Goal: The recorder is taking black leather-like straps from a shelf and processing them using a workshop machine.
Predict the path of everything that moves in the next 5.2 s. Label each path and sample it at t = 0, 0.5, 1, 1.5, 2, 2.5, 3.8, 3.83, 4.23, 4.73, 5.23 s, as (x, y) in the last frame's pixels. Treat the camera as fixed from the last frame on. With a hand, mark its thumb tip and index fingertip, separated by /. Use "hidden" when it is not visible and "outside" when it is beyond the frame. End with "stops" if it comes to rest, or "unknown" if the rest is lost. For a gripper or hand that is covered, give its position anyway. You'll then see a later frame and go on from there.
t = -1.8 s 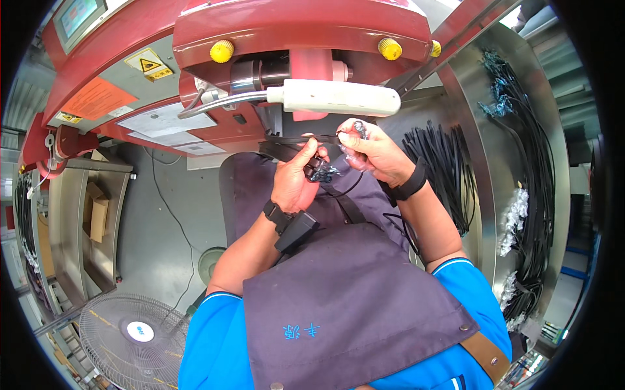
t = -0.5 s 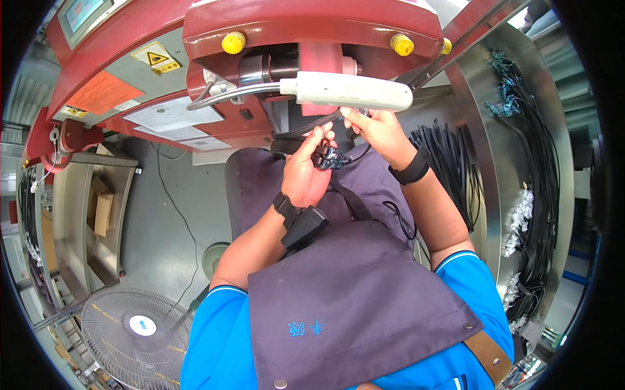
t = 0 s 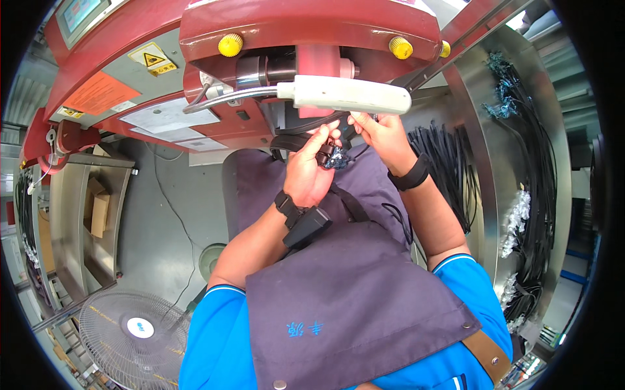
bundle of black straps: (311, 149) (309, 152) (307, 152) (308, 152) (308, 149) (317, 162) (306, 154) (306, 154) (306, 152) stops
black straps with foil-wrapped ends: (340, 116) (339, 118) (335, 116) (335, 116) (336, 115) (338, 145) (338, 122) (338, 122) (333, 117) (344, 115) (337, 118)
left hand: (320, 127)/(329, 122) (314, 131)/(320, 129) (312, 129)/(316, 127) (313, 131)/(316, 128) (315, 128)/(318, 127) (318, 136)/(327, 138) (314, 134)/(324, 132) (314, 133)/(324, 131) (312, 130)/(323, 126) (322, 127)/(327, 124) (316, 129)/(319, 129)
right hand: (352, 112)/(350, 110) (349, 115)/(344, 110) (343, 112)/(338, 108) (345, 113)/(339, 108) (346, 110)/(342, 106) (356, 148)/(344, 137) (345, 121)/(341, 117) (345, 119)/(341, 115) (342, 113)/(335, 105) (354, 112)/(349, 106) (347, 117)/(342, 104)

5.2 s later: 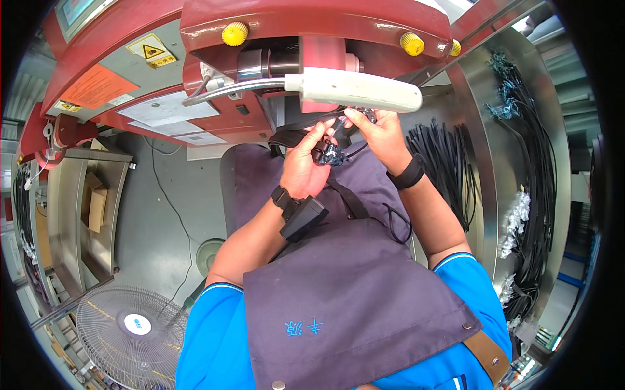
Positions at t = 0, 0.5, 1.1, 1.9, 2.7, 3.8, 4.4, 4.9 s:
bundle of black straps: (309, 145) (308, 145) (308, 151) (307, 148) (315, 149) (324, 161) (305, 155) (308, 148)
black straps with foil-wrapped ends: (339, 114) (339, 114) (351, 124) (337, 115) (347, 120) (361, 164) (341, 134) (340, 117)
left hand: (317, 125)/(320, 124) (317, 123)/(320, 122) (326, 137)/(328, 127) (311, 125)/(323, 124) (326, 125)/(334, 125) (327, 140)/(341, 143) (319, 139)/(322, 134) (321, 127)/(329, 123)
right hand: (349, 113)/(344, 99) (347, 110)/(343, 98) (364, 127)/(361, 118) (347, 113)/(342, 105) (355, 120)/(361, 112) (356, 136)/(355, 135) (346, 138)/(350, 134) (348, 117)/(348, 115)

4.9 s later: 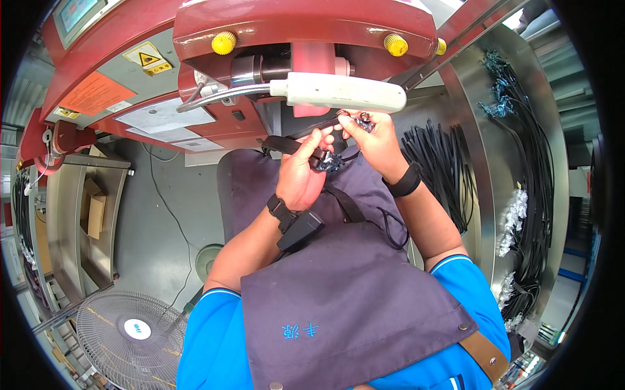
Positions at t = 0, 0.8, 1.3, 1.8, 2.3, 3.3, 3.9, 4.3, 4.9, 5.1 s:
black straps with foil-wrapped ends: (334, 121) (330, 116) (340, 119) (335, 118) (333, 115) (335, 145) (332, 121) (331, 116) (341, 117) (338, 118)
right hand: (342, 120)/(342, 119) (338, 111)/(334, 106) (351, 117)/(349, 115) (343, 117)/(340, 110) (341, 111)/(338, 105) (355, 150)/(340, 136) (341, 122)/(337, 115) (339, 113)/(335, 108) (351, 116)/(348, 113) (347, 119)/(343, 111)

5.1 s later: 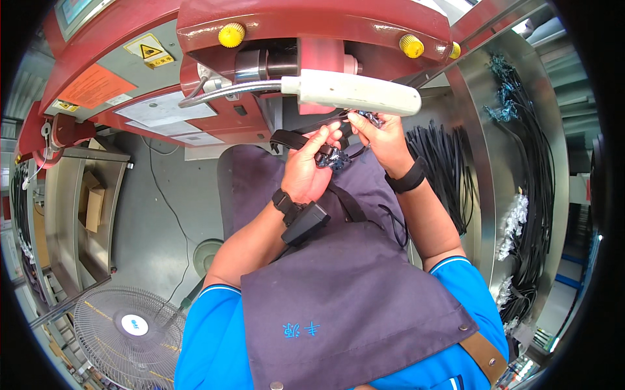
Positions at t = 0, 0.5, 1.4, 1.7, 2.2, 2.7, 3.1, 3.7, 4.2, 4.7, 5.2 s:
bundle of black straps: (309, 146) (306, 145) (308, 143) (309, 142) (304, 151) (307, 153) (286, 167) (277, 170) (279, 167) (284, 163) (299, 165)
black straps with foil-wrapped ends: (343, 116) (338, 115) (340, 114) (340, 112) (348, 124) (340, 129) (340, 146) (339, 148) (335, 146) (334, 145) (346, 145)
left hand: (322, 128)/(330, 125) (317, 126)/(325, 123) (319, 126)/(326, 123) (321, 124)/(326, 121) (320, 135)/(328, 129) (316, 131)/(323, 138) (307, 155)/(311, 146) (302, 163)/(301, 144) (297, 154)/(292, 136) (302, 148)/(301, 142) (318, 153)/(332, 154)
right hand: (353, 118)/(348, 110) (346, 113)/(343, 108) (352, 112)/(348, 111) (351, 108)/(347, 108) (359, 125)/(356, 117) (350, 129)/(354, 119) (349, 150)/(355, 142) (350, 152)/(354, 140) (349, 147)/(342, 136) (349, 146)/(337, 136) (353, 144)/(358, 132)

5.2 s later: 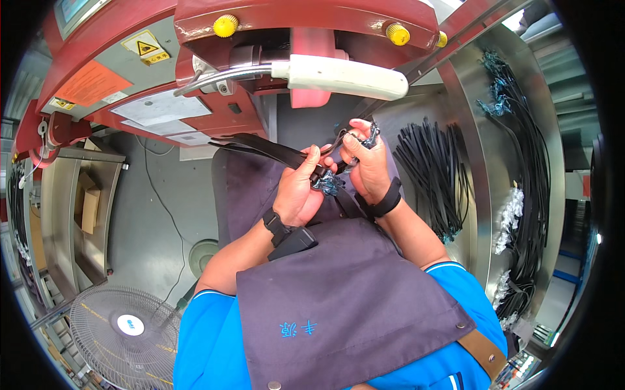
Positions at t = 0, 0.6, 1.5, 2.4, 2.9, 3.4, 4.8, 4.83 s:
bundle of black straps: (293, 160) (293, 160) (298, 165) (290, 165) (284, 163) (277, 169) (298, 143) (298, 144)
black straps with foil-wrapped ends: (339, 139) (353, 157) (333, 161) (322, 156) (318, 156) (322, 147) (329, 111) (329, 112)
left hand: (311, 147)/(325, 148) (312, 151)/(324, 153) (303, 149)/(318, 140) (309, 156)/(319, 145) (304, 153)/(307, 140) (287, 155)/(296, 146) (308, 123)/(322, 120) (308, 122)/(322, 119)
right hand: (346, 138)/(352, 126) (361, 127)/(349, 137) (322, 166)/(320, 163) (325, 162)/(320, 159) (325, 159)/(328, 158) (333, 151)/(335, 148) (340, 107)/(339, 108) (340, 107)/(338, 106)

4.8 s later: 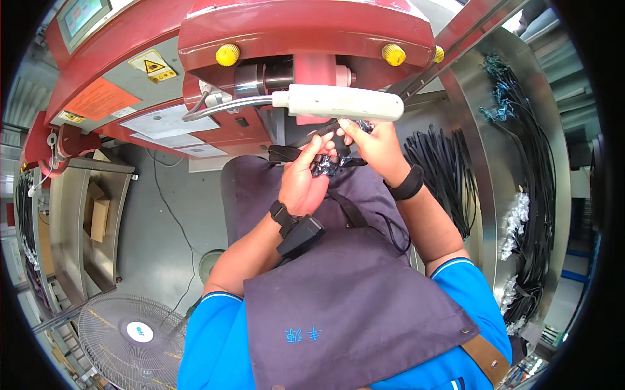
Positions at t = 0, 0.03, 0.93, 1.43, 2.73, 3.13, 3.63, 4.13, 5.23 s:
black straps with foil-wrapped ends: (333, 126) (333, 126) (329, 124) (338, 123) (334, 122) (335, 121) (346, 131) (336, 123) (338, 147)
right hand: (343, 122)/(342, 122) (343, 121)/(342, 120) (341, 120)/(337, 115) (351, 120)/(350, 117) (346, 117)/(344, 116) (348, 115)/(346, 113) (357, 129)/(356, 127) (346, 120)/(344, 116) (356, 149)/(342, 142)

